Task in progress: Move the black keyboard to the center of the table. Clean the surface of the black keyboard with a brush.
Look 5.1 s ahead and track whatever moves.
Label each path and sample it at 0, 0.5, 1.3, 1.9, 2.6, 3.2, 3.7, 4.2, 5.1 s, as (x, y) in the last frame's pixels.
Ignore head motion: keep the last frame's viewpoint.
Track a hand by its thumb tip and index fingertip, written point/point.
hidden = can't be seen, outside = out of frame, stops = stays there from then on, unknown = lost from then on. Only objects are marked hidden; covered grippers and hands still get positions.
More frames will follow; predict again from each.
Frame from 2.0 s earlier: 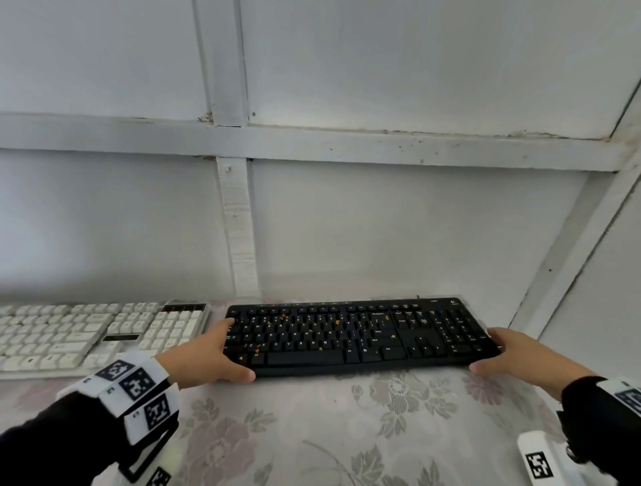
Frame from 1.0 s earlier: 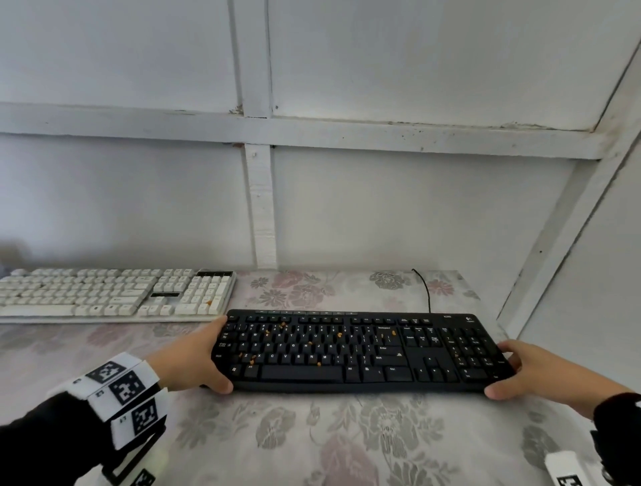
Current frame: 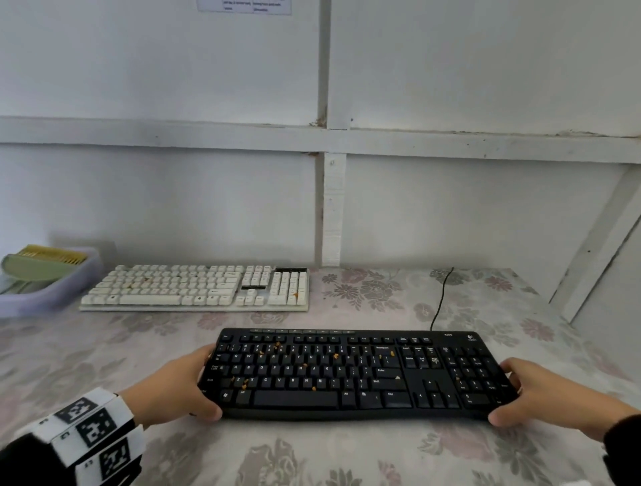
black keyboard: (354, 373) (310, 369) stops
green hand brush with yellow bristles: (42, 266) (42, 266) (42, 266) (42, 266) (42, 266) (20, 279) outside outside outside
translucent plastic tub: (48, 291) (48, 291) (48, 291) (48, 291) (55, 291) (49, 307) (1, 346) outside (9, 327)
left hand: (214, 420)/(231, 349) (157, 411)/(176, 340) (161, 412)/(163, 352) (70, 374)/(79, 325) outside outside outside outside outside
right hand: (493, 423)/(493, 386) (428, 419)/(432, 385) (428, 418)/(431, 395) (193, 354)/(238, 300) (11, 295)/(47, 282) outside/(38, 293) outside outside outside

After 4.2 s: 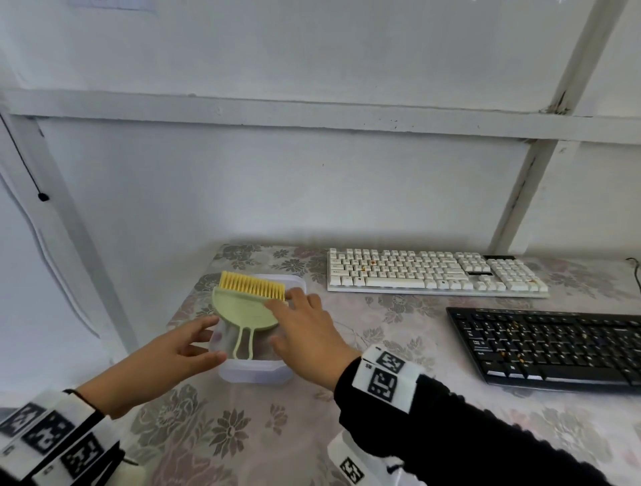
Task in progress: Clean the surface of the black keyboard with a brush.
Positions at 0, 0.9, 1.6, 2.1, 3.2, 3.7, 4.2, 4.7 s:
black keyboard: (571, 348) (571, 348) (571, 348) (553, 353) (559, 348) (563, 347) (563, 346) (550, 346)
green hand brush with yellow bristles: (247, 305) (300, 235) outside outside outside outside outside outside
translucent plastic tub: (258, 338) (261, 304) stops
left hand: (231, 351)/(227, 312) (297, 275)/(285, 230) (569, 320)/(483, 264) (521, 382)/(467, 321) (529, 398)/(469, 338) (553, 410)/(472, 327) (562, 407)/(466, 323) (539, 405)/(451, 322)
right hand: (273, 335)/(267, 301) (315, 252)/(310, 230) outside outside outside outside outside outside

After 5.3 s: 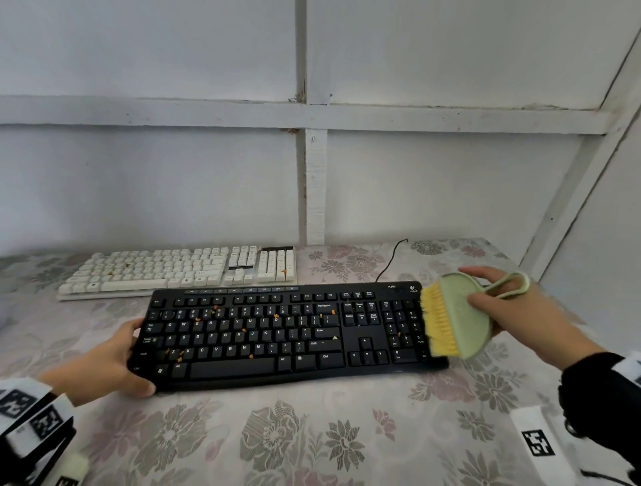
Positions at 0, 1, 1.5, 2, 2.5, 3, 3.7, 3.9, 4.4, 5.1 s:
green hand brush with yellow bristles: (459, 316) (445, 321) (453, 345) (435, 327) (434, 334) (438, 345) (429, 315) (423, 321) (423, 336) (414, 340)
right hand: (467, 297)/(451, 274) (447, 300)/(432, 280) (449, 314)/(435, 303) (435, 304)/(419, 289) (434, 306)/(417, 292) (435, 316)/(416, 302) (434, 284)/(419, 268) (426, 295)/(411, 280) (425, 308)/(408, 291) (412, 304)/(396, 293)

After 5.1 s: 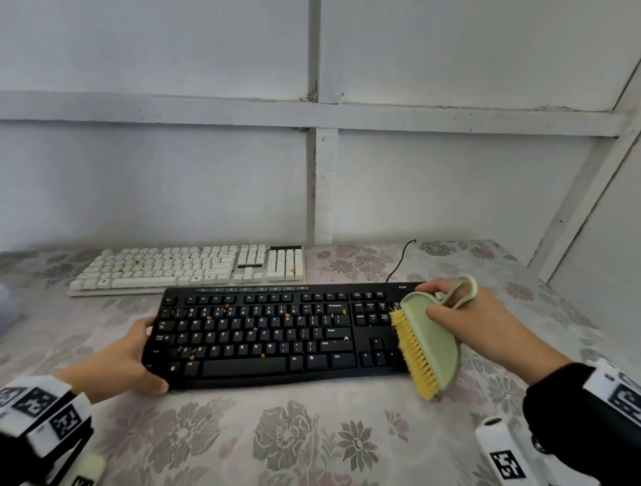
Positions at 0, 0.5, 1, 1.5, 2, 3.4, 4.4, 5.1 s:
green hand brush with yellow bristles: (429, 342) (428, 329) (423, 321) (415, 350) (411, 345) (390, 342) (368, 322) (377, 319)
right hand: (426, 305)/(410, 294) (428, 292)/(410, 281) (428, 288)/(413, 276) (415, 313)/(398, 301) (413, 310)/(395, 295) (392, 310)/(374, 296) (374, 297)/(357, 279) (385, 288)/(368, 270)

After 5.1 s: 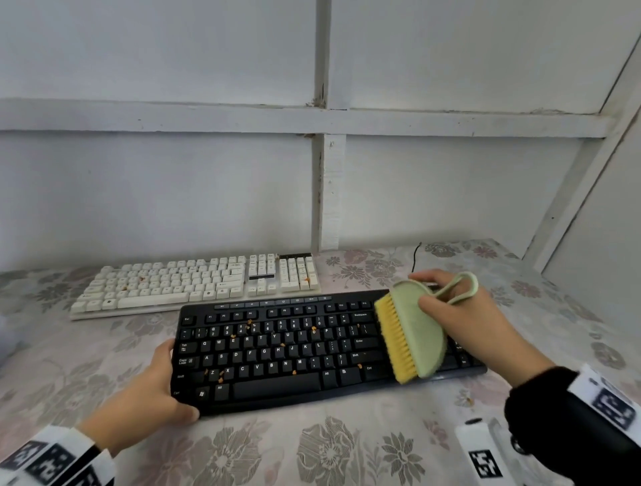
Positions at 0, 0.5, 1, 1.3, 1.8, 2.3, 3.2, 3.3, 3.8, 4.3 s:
green hand brush with yellow bristles: (414, 330) (420, 338) (386, 363) (388, 311) (388, 308) (387, 305) (371, 370) (372, 344) (381, 368) (368, 339)
right hand: (419, 298)/(401, 281) (423, 308)/(404, 291) (388, 330)/(370, 316) (394, 284)/(381, 266) (395, 284)/(383, 264) (394, 277)/(381, 259) (369, 333)/(352, 322) (372, 310)/(357, 295) (380, 332)/(366, 320) (375, 315)/(362, 294)

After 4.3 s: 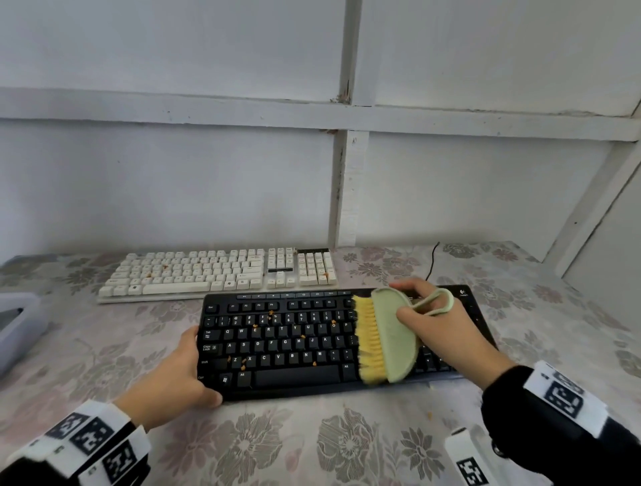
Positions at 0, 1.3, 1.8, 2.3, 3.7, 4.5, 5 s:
green hand brush with yellow bristles: (390, 335) (391, 338) (376, 352) (369, 353) (352, 350) (345, 316) (342, 324)
right hand: (397, 311)/(385, 289) (398, 315)/(383, 292) (382, 321)/(365, 303) (375, 325)/(360, 304) (361, 325)/(346, 307) (357, 295)/(346, 274) (353, 300)/(341, 278)

